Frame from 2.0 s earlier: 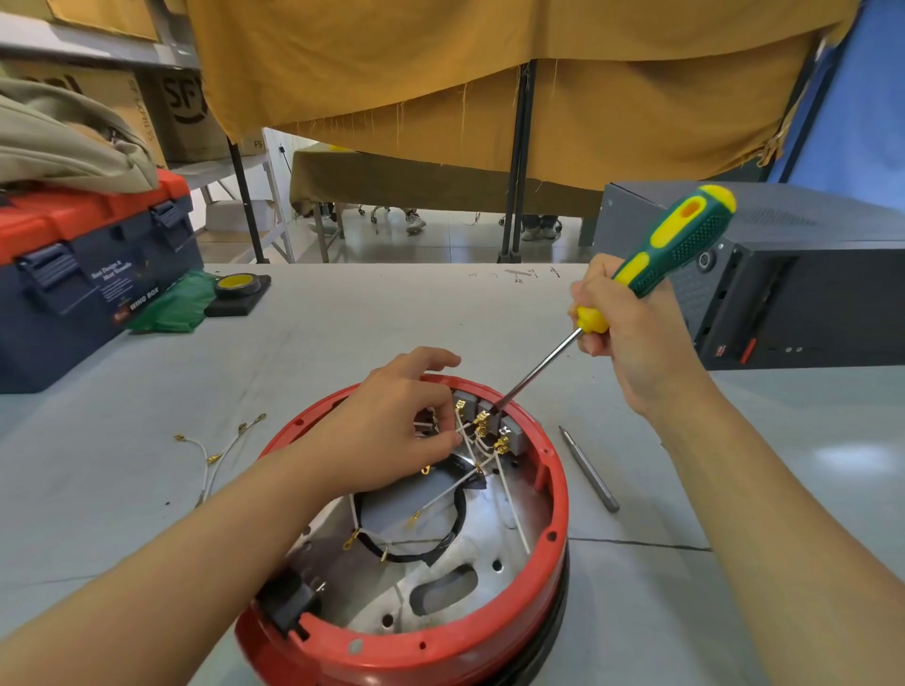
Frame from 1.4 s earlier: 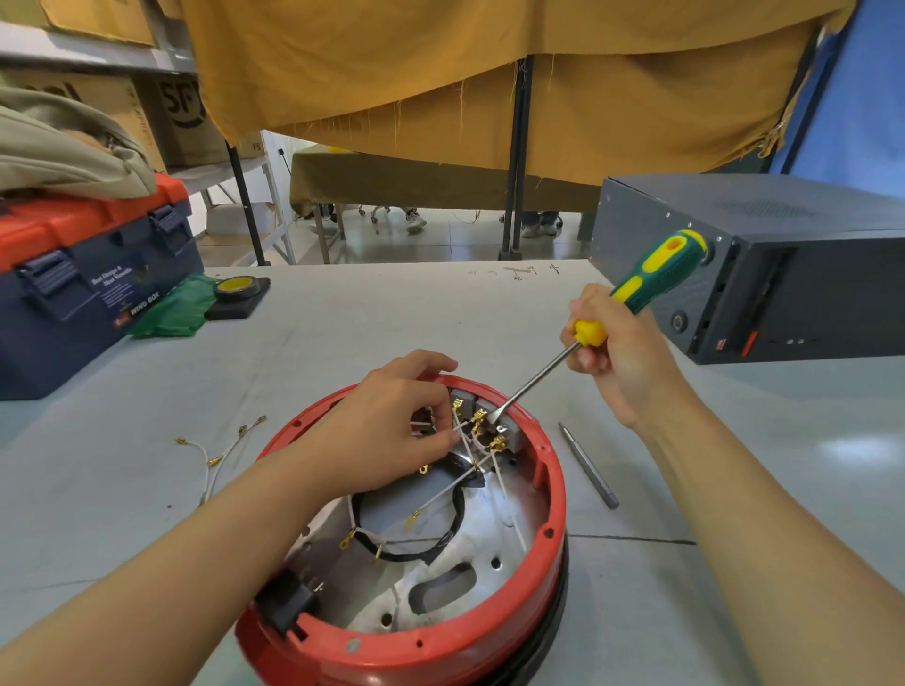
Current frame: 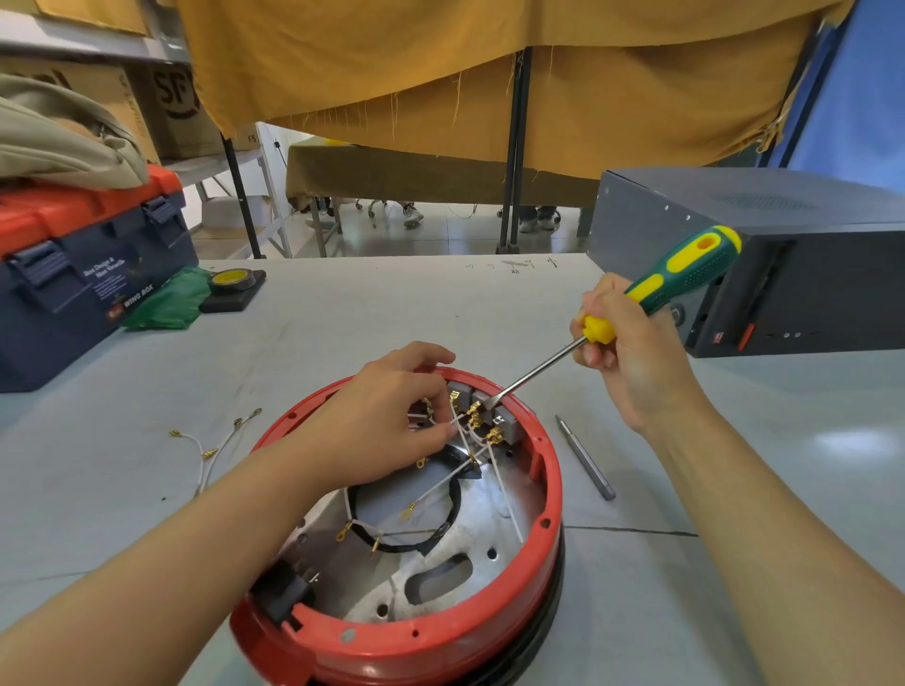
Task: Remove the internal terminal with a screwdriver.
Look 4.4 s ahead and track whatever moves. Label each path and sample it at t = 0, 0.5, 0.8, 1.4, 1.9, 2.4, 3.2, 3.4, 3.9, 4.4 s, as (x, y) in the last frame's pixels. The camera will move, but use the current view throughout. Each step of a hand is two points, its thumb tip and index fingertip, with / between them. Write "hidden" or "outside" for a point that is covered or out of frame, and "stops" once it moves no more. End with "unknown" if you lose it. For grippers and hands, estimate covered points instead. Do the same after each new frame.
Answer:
right hand: (579, 296)/(599, 324) (588, 286)/(605, 311) (582, 288)/(595, 316) (565, 309)/(588, 337) (589, 290)/(610, 322) (565, 308)/(583, 337) (582, 291)/(598, 319) (580, 293)/(599, 321) (559, 313)/(583, 337) (583, 292)/(598, 321)

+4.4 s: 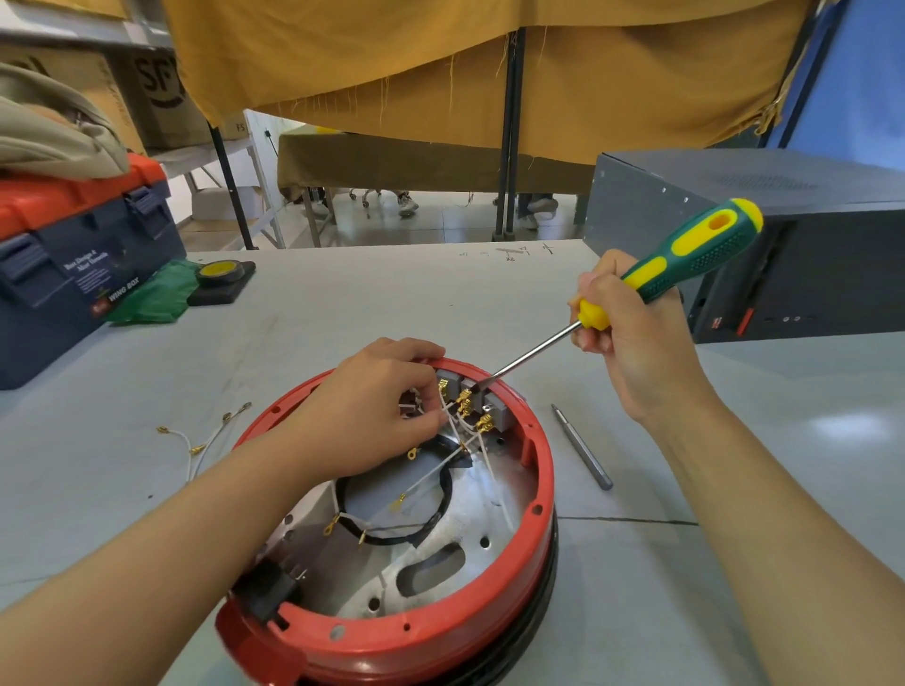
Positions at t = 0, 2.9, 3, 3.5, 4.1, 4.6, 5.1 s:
green and yellow screwdriver: (619, 296) (512, 348) (512, 349) (520, 341) (621, 280) (607, 270) (567, 262)
round red appliance base: (394, 518) (390, 512) (396, 511) (365, 511) (384, 509) stops
left hand: (450, 409)/(434, 421) (279, 368)/(275, 376) (325, 367)/(315, 348) (444, 430)/(396, 331) (469, 419)/(446, 340) (460, 422)/(458, 344) (461, 422)/(460, 343)
right hand: (576, 276)/(591, 306) (468, 335)/(463, 338) (465, 341)/(465, 345) (472, 327)/(473, 340) (573, 251)/(583, 291) (546, 256)/(564, 292) (520, 252)/(543, 295)

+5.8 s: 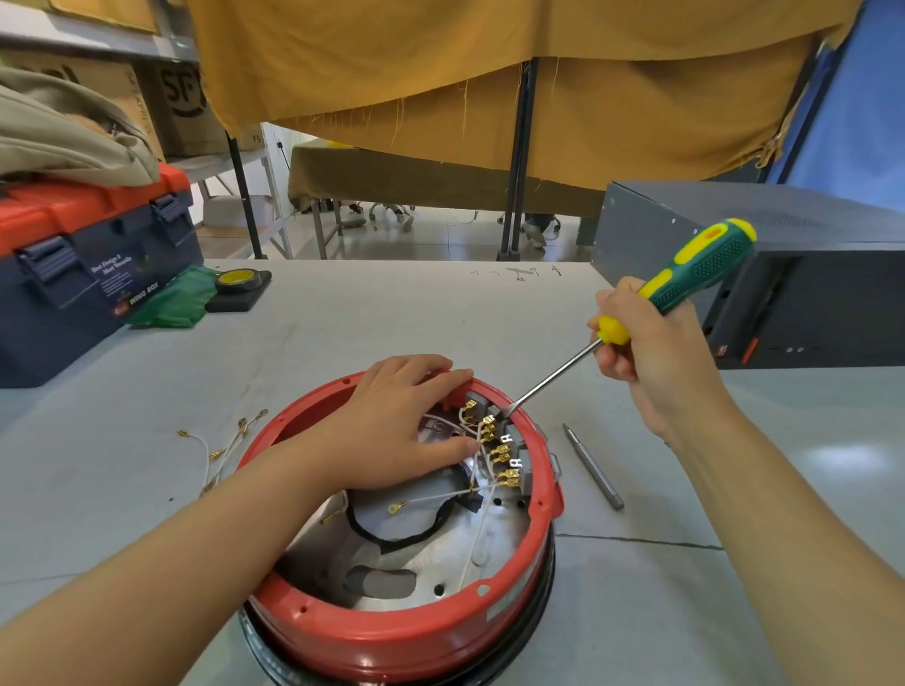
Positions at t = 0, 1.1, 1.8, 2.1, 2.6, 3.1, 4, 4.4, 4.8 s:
green and yellow screwdriver: (633, 314) (637, 322) (570, 272) (568, 273) (589, 290) (592, 298) (598, 277) (556, 377) (541, 399)
white wire with brass terminals: hidden (445, 462) (446, 463) (442, 465) (443, 465) (440, 463) (434, 412) (295, 397) (219, 455)
left hand: (480, 437)/(480, 361) (461, 412)/(454, 424) (465, 413)/(452, 434) (466, 415)/(451, 436) (465, 415)/(455, 438) (465, 414)/(454, 436) (439, 366)/(440, 391) (290, 357)/(293, 372) (206, 415)/(206, 432)
right hand: (596, 289)/(626, 316) (594, 296)/(600, 324) (518, 268)/(545, 299) (512, 268)/(537, 300) (546, 266)/(565, 289) (556, 276)/(569, 296) (560, 237)/(548, 269) (512, 365)/(503, 356) (489, 383)/(483, 378)

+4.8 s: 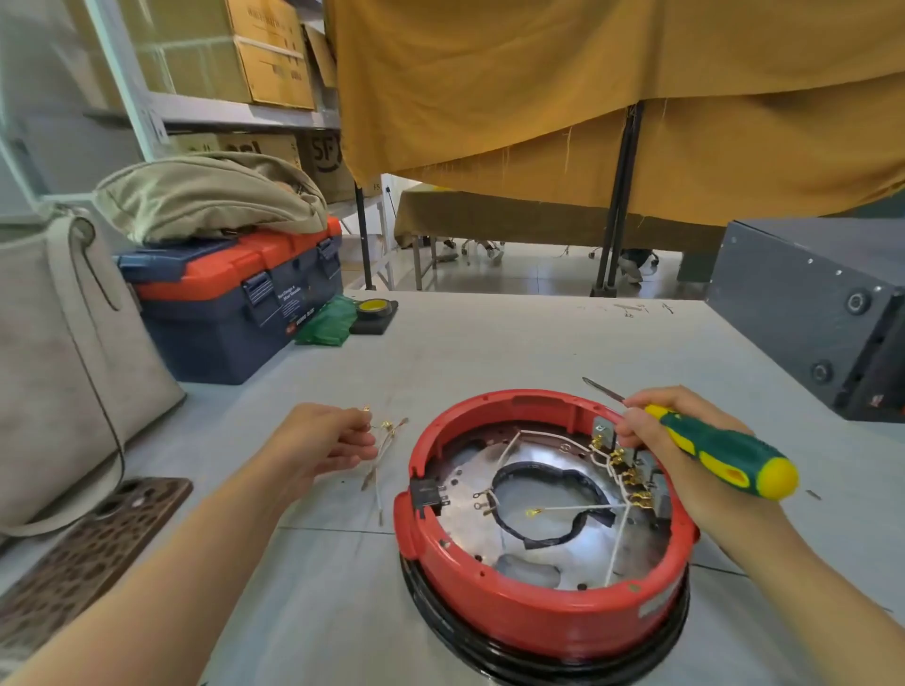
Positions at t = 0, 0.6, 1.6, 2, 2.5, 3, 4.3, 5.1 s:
green and yellow screwdriver: (676, 426) (674, 425) (708, 417) (762, 408) (813, 404) (781, 417) (792, 397) (816, 397)
left hand: (371, 416)/(369, 430) (374, 416)/(358, 445) (496, 392)/(511, 381) (456, 406)/(473, 390) (591, 452)/(604, 386) (594, 462)/(606, 394) (589, 467)/(606, 439) (588, 460)/(606, 430)
right hand: (622, 407)/(617, 403) (619, 408)/(612, 410) (668, 396)/(646, 394) (707, 373)/(714, 399) (750, 380)/(746, 402) (705, 392)/(727, 419) (732, 377)/(736, 406) (756, 374)/(760, 398)

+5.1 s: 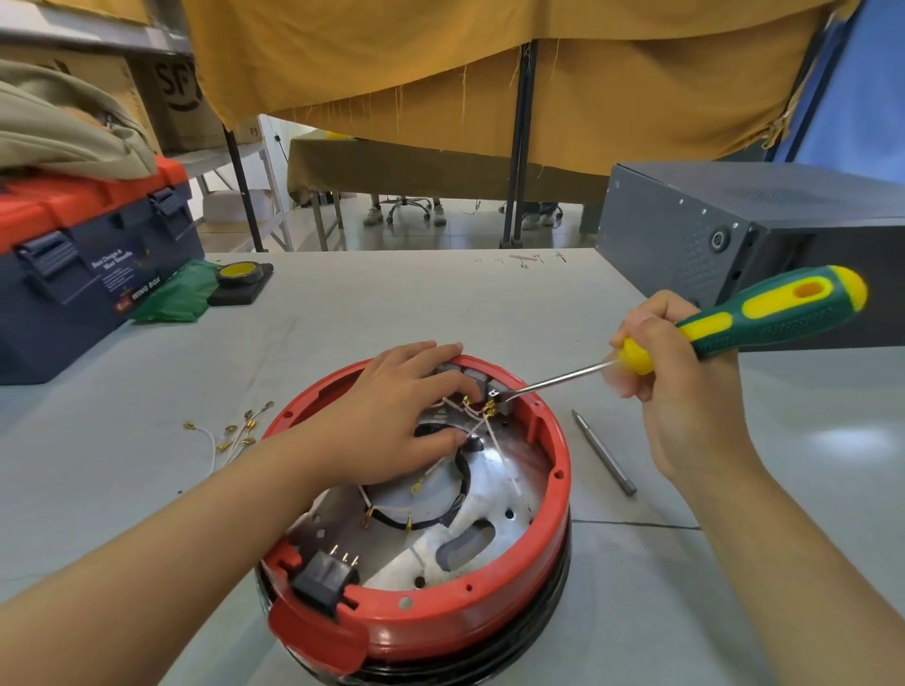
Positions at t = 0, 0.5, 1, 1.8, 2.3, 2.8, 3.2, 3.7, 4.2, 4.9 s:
green and yellow screwdriver: (682, 338) (590, 312) (596, 330) (612, 335) (621, 332) (625, 327) (628, 326) (640, 321) (635, 322) (615, 339)
left hand: (467, 428)/(487, 392) (462, 414)/(473, 352) (467, 421)/(475, 345) (466, 421)/(475, 344) (463, 423)/(472, 368) (464, 427)/(466, 396) (464, 429)/(467, 402) (455, 427)/(465, 390) (452, 431)/(481, 346) (477, 426)/(503, 365)
right hand: (626, 319)/(630, 344) (537, 300)/(554, 330) (533, 320)/(551, 343) (543, 328)/(562, 349) (560, 316)/(579, 346) (568, 321)/(584, 345) (570, 322)/(590, 343) (588, 314)/(596, 337) (576, 308)/(589, 340) (556, 328)/(574, 352)

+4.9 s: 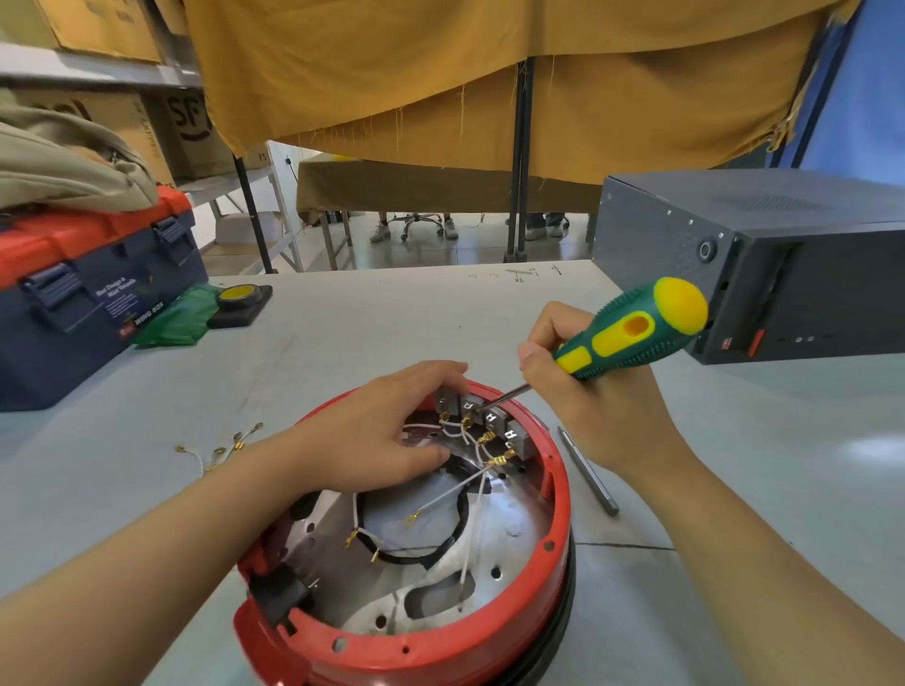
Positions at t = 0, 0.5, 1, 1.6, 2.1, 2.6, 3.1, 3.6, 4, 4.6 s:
green and yellow screwdriver: (578, 358) (601, 337) (593, 341) (591, 339) (601, 339) (562, 365) (596, 335) (597, 339) (571, 358) (603, 333)
left hand: (453, 446)/(479, 384) (440, 445)/(462, 399) (443, 448)/(468, 414) stops
right hand: (521, 348)/(539, 372) (547, 326)/(559, 357) (527, 341)/(543, 360) (526, 345)/(552, 364) (538, 335)/(557, 360) (498, 363)/(530, 384) (539, 334)/(563, 358) (534, 328)/(553, 357) (505, 354)/(535, 375) (543, 327)/(562, 353)

